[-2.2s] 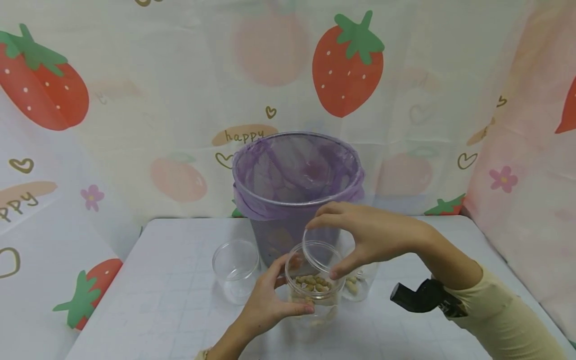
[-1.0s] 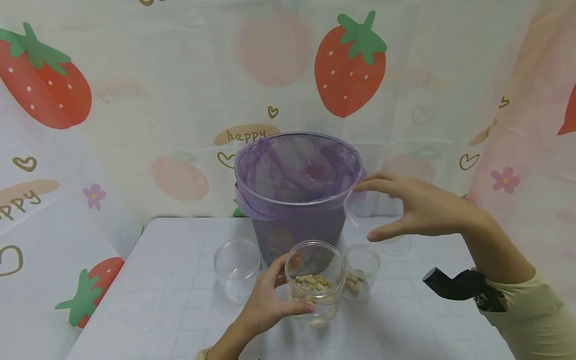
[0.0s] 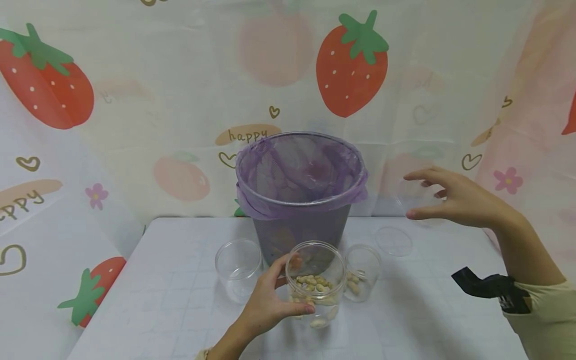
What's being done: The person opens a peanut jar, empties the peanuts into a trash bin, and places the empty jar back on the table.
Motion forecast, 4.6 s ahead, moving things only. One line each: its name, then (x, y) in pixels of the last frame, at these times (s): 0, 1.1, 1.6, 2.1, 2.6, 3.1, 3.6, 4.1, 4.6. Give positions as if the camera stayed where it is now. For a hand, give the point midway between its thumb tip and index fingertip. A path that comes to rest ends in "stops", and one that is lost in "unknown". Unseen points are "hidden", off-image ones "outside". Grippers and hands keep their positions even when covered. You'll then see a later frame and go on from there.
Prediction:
clear round plastic lid: (419, 197) (438, 201) (439, 215) (434, 231) (435, 241) (436, 247) stops
right hand: (395, 196) (416, 195) (417, 209) (412, 223) (415, 235) (415, 239) (415, 238) (418, 229) (415, 215)

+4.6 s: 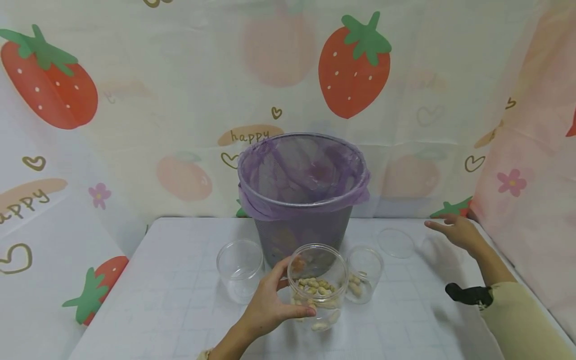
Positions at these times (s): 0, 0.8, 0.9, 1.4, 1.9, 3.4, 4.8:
large clear plastic jar: (317, 287) (316, 287) (317, 287) (317, 286) (317, 287) (271, 260) (204, 160)
bunch of peanuts: (315, 290) (315, 290) (315, 290) (314, 289) (314, 289) (270, 264) (210, 182)
left hand: (305, 273) (304, 273) (304, 273) (304, 274) (304, 273) (261, 250) (201, 155)
right hand: (417, 217) (410, 185) (408, 181) (382, 169) (359, 168) (353, 167) (353, 167)

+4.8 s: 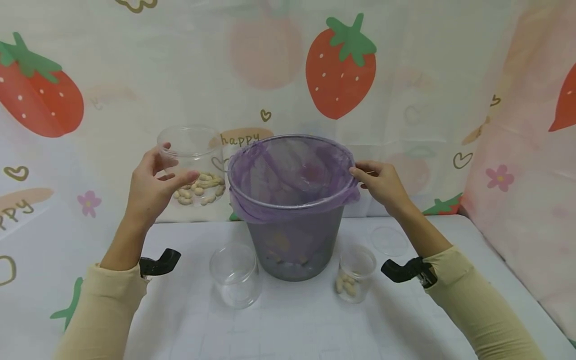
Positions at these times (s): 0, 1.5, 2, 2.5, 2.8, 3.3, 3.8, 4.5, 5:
large clear plastic jar: (193, 165) (225, 152) (226, 151) (226, 150) (227, 150) (231, 151) (235, 149) (233, 148) (238, 147)
bunch of peanuts: (200, 187) (215, 163) (226, 164) (232, 165) (235, 165) (242, 164) (245, 163) (246, 161) (250, 167)
left hand: (190, 160) (231, 153) (235, 156) (234, 155) (237, 155) (243, 156) (246, 156) (246, 152) (249, 153)

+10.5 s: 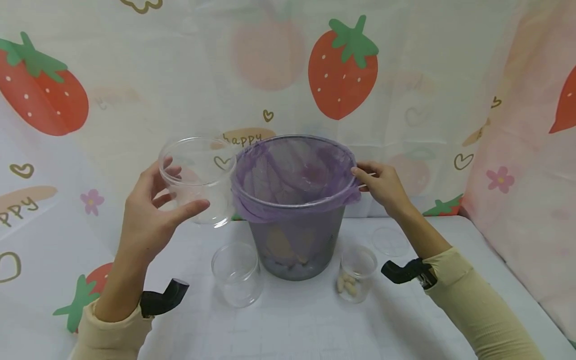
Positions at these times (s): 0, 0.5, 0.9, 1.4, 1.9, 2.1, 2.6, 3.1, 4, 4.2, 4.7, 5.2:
large clear plastic jar: (200, 181) (216, 206) (237, 229) (266, 252) (282, 269) (289, 278) (295, 287) stops
left hand: (195, 179) (208, 206) (226, 227) (255, 251) (271, 265) (279, 271) (284, 278) (284, 282) (282, 282) (282, 282) (282, 272) (297, 258)
right hand: (345, 168) (345, 168) (345, 168) (345, 169) (344, 168) (344, 169) (345, 169) (345, 169) (345, 168) (345, 168) (359, 171) (369, 198)

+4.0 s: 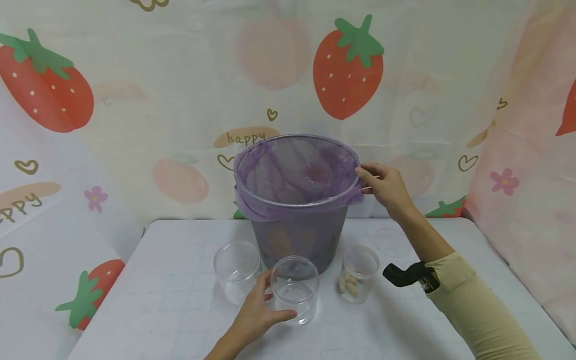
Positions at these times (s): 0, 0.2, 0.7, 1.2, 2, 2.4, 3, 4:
left hand: (284, 281) (283, 281) (284, 271) (299, 257) (343, 262) stops
right hand: (349, 169) (349, 169) (363, 171) (372, 199) (368, 241) (367, 250) (361, 263) (358, 264)

